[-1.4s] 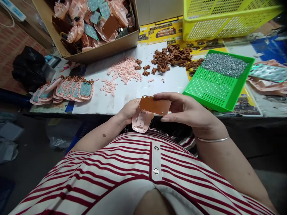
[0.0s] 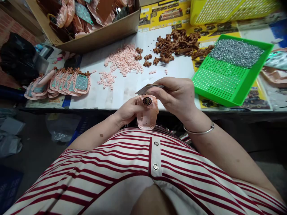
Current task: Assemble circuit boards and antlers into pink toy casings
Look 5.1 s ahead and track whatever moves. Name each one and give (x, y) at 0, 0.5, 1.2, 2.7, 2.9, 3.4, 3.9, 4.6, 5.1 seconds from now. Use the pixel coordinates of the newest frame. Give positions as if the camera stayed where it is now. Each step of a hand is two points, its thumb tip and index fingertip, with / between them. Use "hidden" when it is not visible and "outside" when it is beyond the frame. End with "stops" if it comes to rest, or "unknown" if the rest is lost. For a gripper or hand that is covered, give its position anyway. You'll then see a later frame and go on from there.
green circuit board: (148, 89) (150, 88) (156, 89) (169, 96) (171, 98) (170, 100) (160, 92) (157, 90) (160, 91)
left hand: (152, 110)/(153, 105) (154, 105)/(153, 106) (158, 105)/(153, 104) (158, 106)/(158, 105) (157, 106)/(157, 105) (156, 105)/(156, 103) (159, 107)/(154, 108) (157, 106)/(152, 107) (155, 106)/(158, 107)
right hand: (145, 89)/(148, 95) (148, 89)/(151, 94) (158, 86)/(155, 87) (172, 92)/(171, 87) (174, 92)/(175, 90) (170, 103)/(175, 99) (157, 89)/(159, 90) (152, 85)/(158, 91) (158, 92)/(162, 87)

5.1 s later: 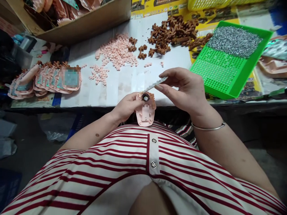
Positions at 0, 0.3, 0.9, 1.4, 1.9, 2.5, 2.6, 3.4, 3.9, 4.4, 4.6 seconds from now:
green circuit board: (155, 85) (155, 88) (157, 97) (148, 104) (149, 103) (149, 105) (149, 105) (159, 96) (150, 105) (149, 107) (148, 108)
left hand: (151, 101)/(153, 102) (151, 103)/(152, 97) (148, 102)/(148, 98) (147, 99)/(148, 98) (146, 100)/(148, 98) (149, 96)/(152, 95) (150, 96)/(152, 94) (150, 100)/(151, 99) (149, 101)/(151, 97) stops
right hand: (153, 87)/(157, 80) (155, 92)/(158, 83) (166, 103)/(162, 97) (153, 114)/(150, 111) (154, 112)/(152, 111) (155, 114)/(150, 113) (155, 115)/(150, 115) (163, 100)/(160, 97) (154, 114)/(150, 114) (153, 118)/(150, 116) (153, 119)/(150, 116)

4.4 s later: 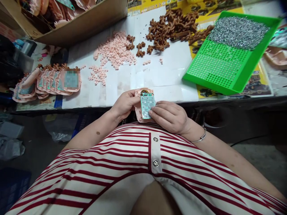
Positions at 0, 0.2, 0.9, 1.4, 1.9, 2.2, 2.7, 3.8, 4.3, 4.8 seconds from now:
pink toy casing: (144, 105) (144, 105) (145, 105) (145, 105) (145, 107) (143, 109) (144, 107) (145, 101) (145, 100) (146, 99)
green circuit board: (148, 106) (147, 107) (148, 106) (148, 106) (148, 109) (150, 111) (150, 107) (148, 101) (148, 99) (149, 98)
left hand: (148, 98)/(150, 93) (148, 98)/(151, 94) (149, 99)/(149, 96) (149, 99)/(149, 95) (148, 103)/(153, 96) (149, 106)/(153, 105) (148, 103)/(147, 101) (153, 94)/(152, 91) (152, 93)/(153, 88) (147, 91)/(152, 88)
right hand: (152, 117)/(150, 115) (152, 118)/(149, 115) (153, 117)/(150, 116) (151, 118)/(148, 117) (146, 119)/(145, 111) (145, 117)/(146, 94) (145, 112)/(146, 91) (149, 113)/(150, 87) (149, 111)/(149, 86) (149, 109)/(150, 86)

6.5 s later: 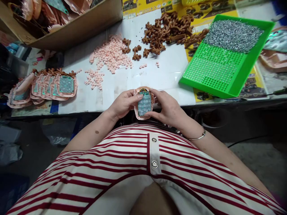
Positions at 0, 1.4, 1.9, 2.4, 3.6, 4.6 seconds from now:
pink toy casing: (143, 103) (145, 99) (146, 99) (146, 98) (180, 96) (180, 95)
green circuit board: (144, 103) (146, 98) (146, 98) (146, 98) (180, 96) (180, 96)
left hand: (145, 95)/(140, 98) (153, 95)/(152, 86) (155, 96)/(153, 87) (155, 99)/(153, 86) (193, 100)/(194, 88) (193, 95)/(188, 89)
right hand: (145, 115)/(146, 89) (151, 103)/(149, 87) stops

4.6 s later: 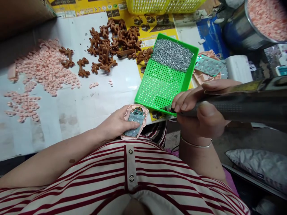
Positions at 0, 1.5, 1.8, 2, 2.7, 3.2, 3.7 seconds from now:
pink toy casing: (135, 122) (134, 126) (134, 125) (134, 126) (135, 126) (135, 124) (129, 125)
green circuit board: (135, 123) (134, 126) (135, 126) (134, 126) (135, 126) (135, 125) (128, 126)
electric screwdriver: (233, 103) hidden hidden hidden (243, 115) (245, 111) (238, 112)
left hand: (144, 125)/(142, 112) (141, 131)/(144, 117) (141, 130)/(144, 118) (140, 131)/(143, 120) (142, 130)/(144, 118) (146, 130)/(145, 116) (138, 128)/(138, 113)

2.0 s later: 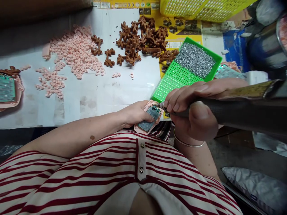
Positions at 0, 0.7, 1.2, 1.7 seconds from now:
electric screwdriver: (229, 109) (273, 112) (273, 111) (266, 112)
left hand: (154, 123)/(158, 114) (157, 123)/(159, 113) (161, 123)/(160, 112) (155, 119)/(155, 108)
right hand: (188, 108)/(193, 104) (244, 106)/(222, 114) (225, 108)/(232, 97) (223, 106)/(227, 93)

